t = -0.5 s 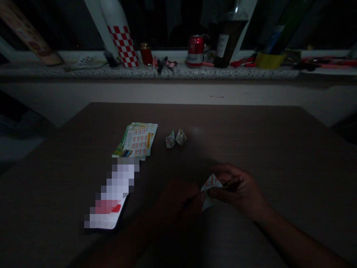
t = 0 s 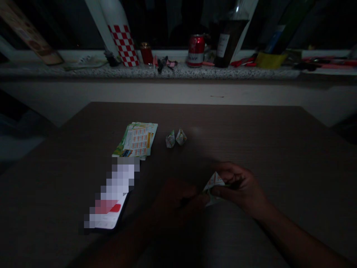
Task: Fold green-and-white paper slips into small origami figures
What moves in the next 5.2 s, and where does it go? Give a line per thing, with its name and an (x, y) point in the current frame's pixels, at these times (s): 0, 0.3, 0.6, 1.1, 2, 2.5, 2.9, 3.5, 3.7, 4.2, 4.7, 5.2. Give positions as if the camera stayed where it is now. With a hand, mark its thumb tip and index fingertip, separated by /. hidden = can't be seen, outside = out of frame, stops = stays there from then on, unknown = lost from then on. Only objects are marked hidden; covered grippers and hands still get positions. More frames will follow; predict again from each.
green-and-white folded paper slip: (214, 187) (211, 184) (211, 184) (208, 182) (201, 186) (198, 184) (199, 185) (200, 189) (198, 188) (200, 187) (204, 188) (214, 199)
left hand: (206, 198)/(186, 211) (205, 196)/(195, 200) (203, 188)/(191, 202) (198, 182)/(192, 203) (206, 187)/(206, 187) (204, 182)/(205, 181) (204, 184)/(205, 185) (206, 189)/(208, 189) (204, 187)/(206, 186) (205, 187)/(202, 172) (203, 183)/(209, 179) (204, 187)/(205, 185)
right hand: (212, 192)/(211, 171) (211, 187)/(211, 170) (210, 187)/(211, 169) (213, 181)/(212, 166) (210, 183)/(207, 171) (216, 180)/(213, 178) (212, 180)/(209, 183) (213, 182)/(229, 201) (216, 178)/(229, 206) (216, 185)/(208, 179) (215, 183)/(212, 179) (211, 187)/(202, 186)

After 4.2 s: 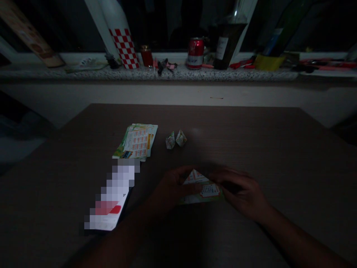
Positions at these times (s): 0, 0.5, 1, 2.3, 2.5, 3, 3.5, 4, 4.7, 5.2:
green-and-white folded paper slip: (200, 188) (204, 189) (214, 200) (200, 180) (200, 180) (199, 178) (200, 177) stops
left hand: (205, 188)/(203, 173) (203, 184)/(209, 180) (204, 188)/(206, 186) (195, 192)/(195, 190) (193, 193)/(193, 188) (194, 184)/(196, 176) stops
right hand: (217, 186)/(209, 180) (215, 184)/(212, 180) (211, 188)/(202, 187) (208, 194)/(205, 196) (209, 190)/(204, 193) (209, 185)/(204, 184) (208, 183)/(203, 186) (206, 183)/(202, 186) (211, 184)/(203, 185) (214, 187)/(207, 180)

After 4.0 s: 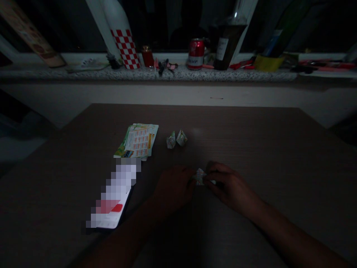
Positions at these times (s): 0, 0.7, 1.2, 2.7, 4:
green-and-white folded paper slip: (201, 177) (200, 177) (203, 178) (203, 177) (207, 164)
right hand: (206, 182)/(203, 185) (212, 183)/(204, 184) (215, 186)/(208, 179) (213, 182)/(211, 180) (222, 175)/(221, 175)

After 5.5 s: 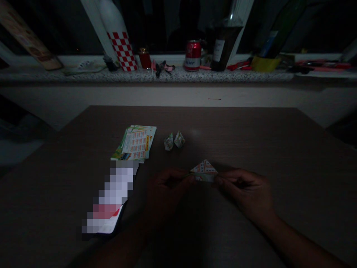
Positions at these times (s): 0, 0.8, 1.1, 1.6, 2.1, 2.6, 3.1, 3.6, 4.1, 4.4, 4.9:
green-and-white folded paper slip: (204, 172) (200, 173) (199, 175) (202, 177) (204, 177) (205, 179) (207, 174) (206, 174) (208, 175) (208, 178) (207, 180)
left hand: (193, 178)/(190, 179) (204, 184)/(203, 186) (204, 184)/(203, 191) (199, 180)/(199, 186) (189, 174)/(194, 182) (200, 180)/(200, 186) (191, 176)/(189, 175) (188, 174)/(187, 169) (193, 175)/(193, 182) (194, 181)/(194, 190) (196, 184)/(188, 204)
right hand: (216, 180)/(218, 180) (208, 183)/(204, 171) (205, 187)/(203, 171) (210, 191)/(206, 172) (214, 188)/(208, 171) (214, 188)/(210, 180) (217, 181)/(216, 183) (217, 181)/(217, 181) (220, 181)/(219, 182) (221, 181)/(217, 179) (221, 179)/(220, 173)

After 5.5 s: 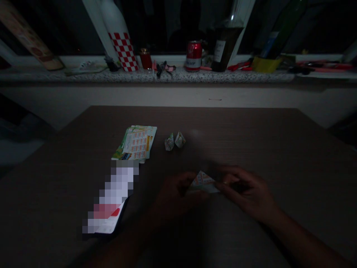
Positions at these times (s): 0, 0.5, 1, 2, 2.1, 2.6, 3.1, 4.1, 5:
green-and-white folded paper slip: (202, 183) (198, 185) (200, 187) (202, 181) (206, 173) (205, 172) (206, 173) (205, 183) (205, 191)
left hand: (208, 194)/(206, 184) (208, 190)/(213, 197) (212, 195)/(213, 200) (207, 191)/(202, 174) (199, 181)/(192, 167) (187, 175)/(190, 174) (196, 180)/(195, 174) (202, 188)/(201, 196) (205, 184)/(212, 191)
right hand: (218, 184)/(215, 173) (218, 188)/(212, 184) (216, 189)/(217, 199) (220, 183)/(225, 197) (225, 177)/(228, 191) (223, 177)/(226, 189) (220, 178)/(220, 182) (212, 186)/(213, 189) (208, 187)/(205, 190)

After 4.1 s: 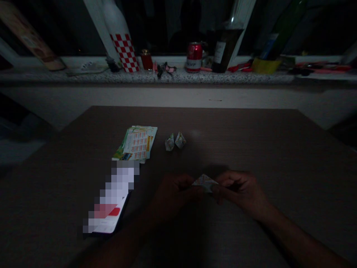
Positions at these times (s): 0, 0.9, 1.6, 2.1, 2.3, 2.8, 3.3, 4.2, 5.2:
green-and-white folded paper slip: (205, 183) (205, 191) (202, 172) (200, 175) (201, 177) (203, 177) (212, 183) (215, 198) (219, 198)
left hand: (202, 188)/(201, 196) (205, 183)/(212, 191) (196, 180)/(192, 170) (197, 184)/(196, 175) (199, 186)/(197, 177) (200, 187)/(198, 178) (207, 201)/(207, 187) (203, 186)/(208, 186) (204, 189)/(204, 195)
right hand: (212, 186)/(213, 189) (208, 187)/(205, 190) (215, 179)/(212, 172) (214, 177)/(211, 175) (214, 177)/(211, 176) (211, 182)/(210, 174) (214, 184)/(206, 175) (217, 192)/(209, 187) (212, 193)/(211, 186)

